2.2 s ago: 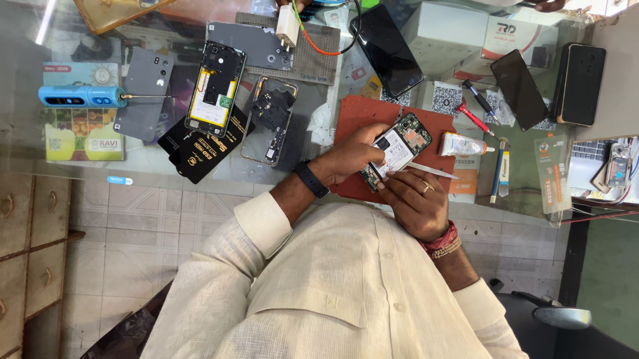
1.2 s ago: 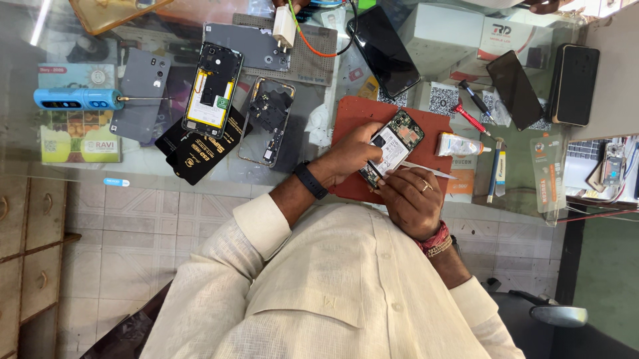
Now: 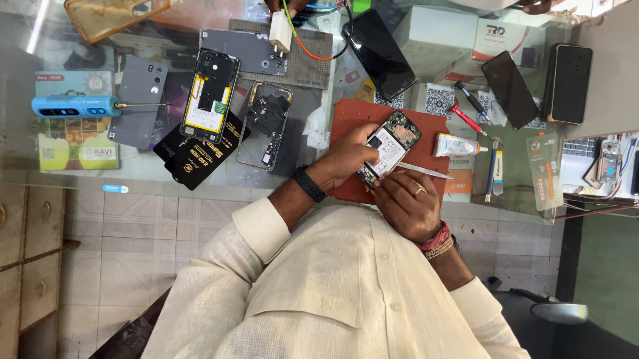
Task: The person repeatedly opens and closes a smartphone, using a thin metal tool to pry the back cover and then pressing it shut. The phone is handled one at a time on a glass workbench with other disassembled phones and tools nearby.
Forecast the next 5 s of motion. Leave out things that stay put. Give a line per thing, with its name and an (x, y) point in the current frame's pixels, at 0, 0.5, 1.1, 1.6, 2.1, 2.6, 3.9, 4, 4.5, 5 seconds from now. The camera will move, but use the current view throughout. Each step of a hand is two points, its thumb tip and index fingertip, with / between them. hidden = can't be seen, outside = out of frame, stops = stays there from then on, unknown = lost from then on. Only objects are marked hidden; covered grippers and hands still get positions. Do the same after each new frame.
opened smartphone with white battery: (387, 150) (384, 148) (378, 141) (355, 139) (364, 144) (375, 153) (382, 157) (382, 157) (370, 166) (375, 164)
thin metal tweezers: (424, 171) (430, 171) (420, 170) (463, 161) (502, 153) (517, 170) stops
left hand: (376, 159)/(389, 135) (371, 158)/(386, 133) (365, 149)/(379, 125) (354, 150)/(354, 124) (363, 158)/(357, 140) (366, 171)/(361, 154) (373, 176)/(384, 144) (372, 176)/(383, 145) (369, 164)/(387, 149) (341, 146)/(400, 142)
right hand: (373, 190)/(376, 187) (374, 189)/(373, 184) (415, 172)/(417, 164) (482, 165)/(481, 164) (502, 159)/(508, 152) (406, 153)/(405, 141) (404, 150)/(404, 147) (404, 150)/(404, 148) (397, 154)/(394, 150) (393, 164)/(394, 153)

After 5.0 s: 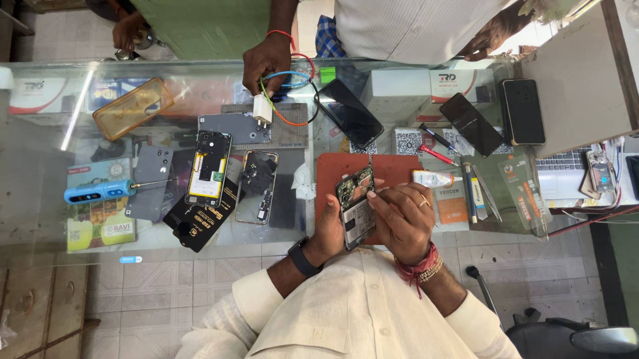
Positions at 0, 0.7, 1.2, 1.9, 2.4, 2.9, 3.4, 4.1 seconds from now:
left hand: (323, 194)/(377, 184) (328, 187)/(374, 177) (330, 190)/(371, 179) (339, 201)/(375, 182) (318, 182)/(362, 175) (320, 179)/(357, 165) stops
right hand: (373, 204)/(369, 194) (368, 198)/(364, 192) (363, 198)/(360, 192) (371, 199)/(369, 194) (365, 201)/(355, 191) (365, 202)/(349, 193) (368, 198)/(359, 188) (366, 197)/(362, 182)

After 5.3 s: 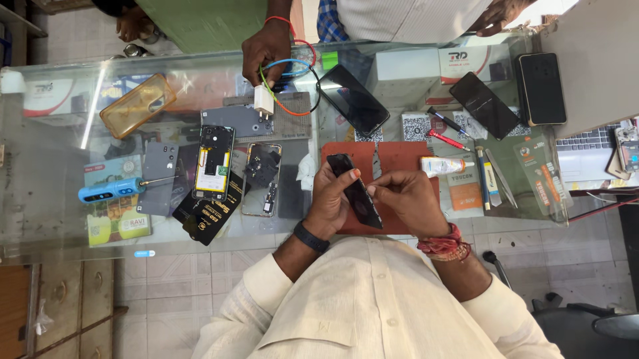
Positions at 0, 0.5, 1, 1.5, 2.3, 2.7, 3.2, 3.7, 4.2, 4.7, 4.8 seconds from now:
opened smartphone with white battery: (355, 191) (356, 193) (356, 193) (358, 193) (358, 193) (358, 193) (349, 204) (346, 212) (358, 214) (369, 221) (370, 223)
left hand: (354, 172)/(346, 163) (360, 173)/(350, 164) (361, 175)/(350, 164) (362, 175)/(352, 164) (363, 174)/(354, 164) (363, 174)/(352, 164) (357, 190)/(343, 179) (354, 196)/(339, 186) (365, 201)/(347, 189) (377, 208)/(357, 198) (377, 210)/(357, 200)
right hand: (373, 190)/(369, 188) (374, 192)/(372, 190) (375, 193)/(372, 190) (376, 192)/(374, 190) (376, 192)/(375, 191) (376, 194)/(375, 191) (369, 206)/(367, 205) (367, 211)/(366, 210) (381, 212)/(377, 212) (392, 219)/(389, 219) (394, 220)/(390, 219)

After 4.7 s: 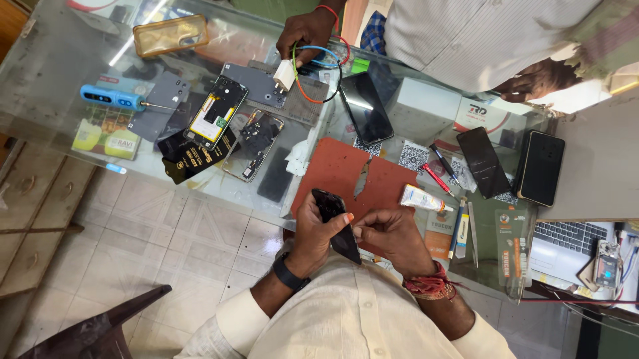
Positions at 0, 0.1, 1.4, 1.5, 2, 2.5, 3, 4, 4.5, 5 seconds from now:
opened smartphone with white battery: (336, 225) (337, 227) (334, 194) (335, 192) (339, 188) (368, 203) (381, 198) (387, 193) (389, 183) (347, 162)
left hand: (348, 215)/(334, 199) (348, 216)/(334, 201) (349, 183)/(344, 168) (349, 182)/(344, 167) (343, 165)/(346, 161) (326, 168)/(332, 170) (331, 181)/(332, 177) (331, 228)/(353, 180) (332, 193)/(336, 166) (340, 161)/(360, 146)
right hand: (358, 232)/(356, 230) (360, 233)/(356, 231) (354, 208)/(351, 204) (357, 206)/(354, 204) (345, 211)/(351, 202) (371, 223)/(373, 216) (380, 217)/(383, 208) (383, 213)/(389, 208) (388, 204)/(398, 198) (334, 191)/(352, 176)

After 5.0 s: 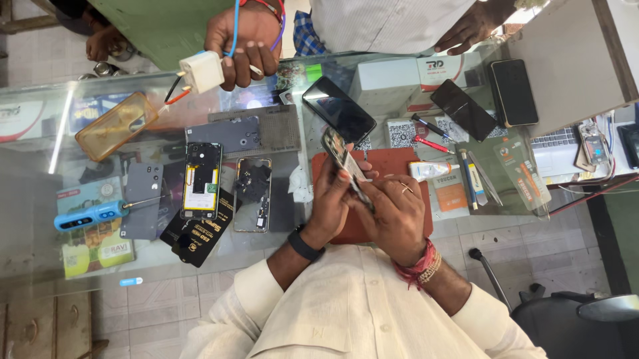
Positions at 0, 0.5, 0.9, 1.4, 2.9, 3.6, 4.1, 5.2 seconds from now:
opened smartphone with white battery: (348, 170) (326, 168) (333, 174) (337, 176) (338, 182) (351, 196) (350, 176) (362, 184)
left hand: (342, 172)/(349, 147) (296, 167)/(338, 142) (299, 165)/(350, 156) (306, 163)/(356, 161) (311, 171)/(357, 161) (330, 183)/(366, 182) (353, 168)/(351, 160) (354, 192)/(350, 179)
right hand: (352, 202)/(362, 182) (379, 201)/(387, 192) (367, 203)/(378, 192) (365, 205)/(373, 198) (355, 228)/(367, 202) (355, 212)/(366, 176) (353, 210)/(361, 179) (370, 201)/(371, 189)

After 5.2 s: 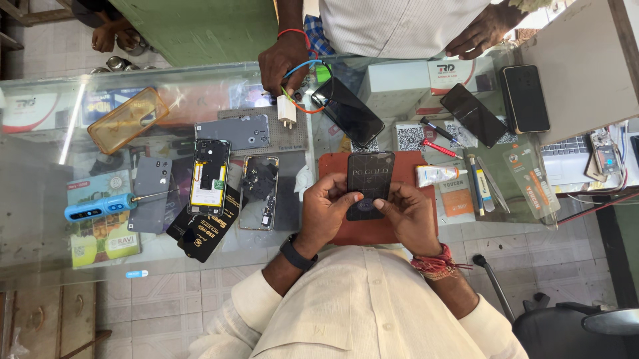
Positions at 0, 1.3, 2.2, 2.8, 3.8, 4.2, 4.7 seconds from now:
opened smartphone with white battery: (368, 185) (347, 194) (357, 200) (358, 202) (353, 194) (337, 181) (337, 184)
left hand: (360, 194)/(356, 181) (320, 175)/(371, 173) (336, 180)/(381, 186) (336, 183)/(379, 178) (332, 171)/(368, 177) (302, 157)/(357, 151) (305, 163)/(353, 163)
right hand: (375, 203)/(377, 191) (374, 190)/(378, 179) (389, 184)/(387, 180) (390, 190)/(391, 186) (372, 191)/(364, 178) (373, 217)/(377, 203) (364, 221)/(367, 211)

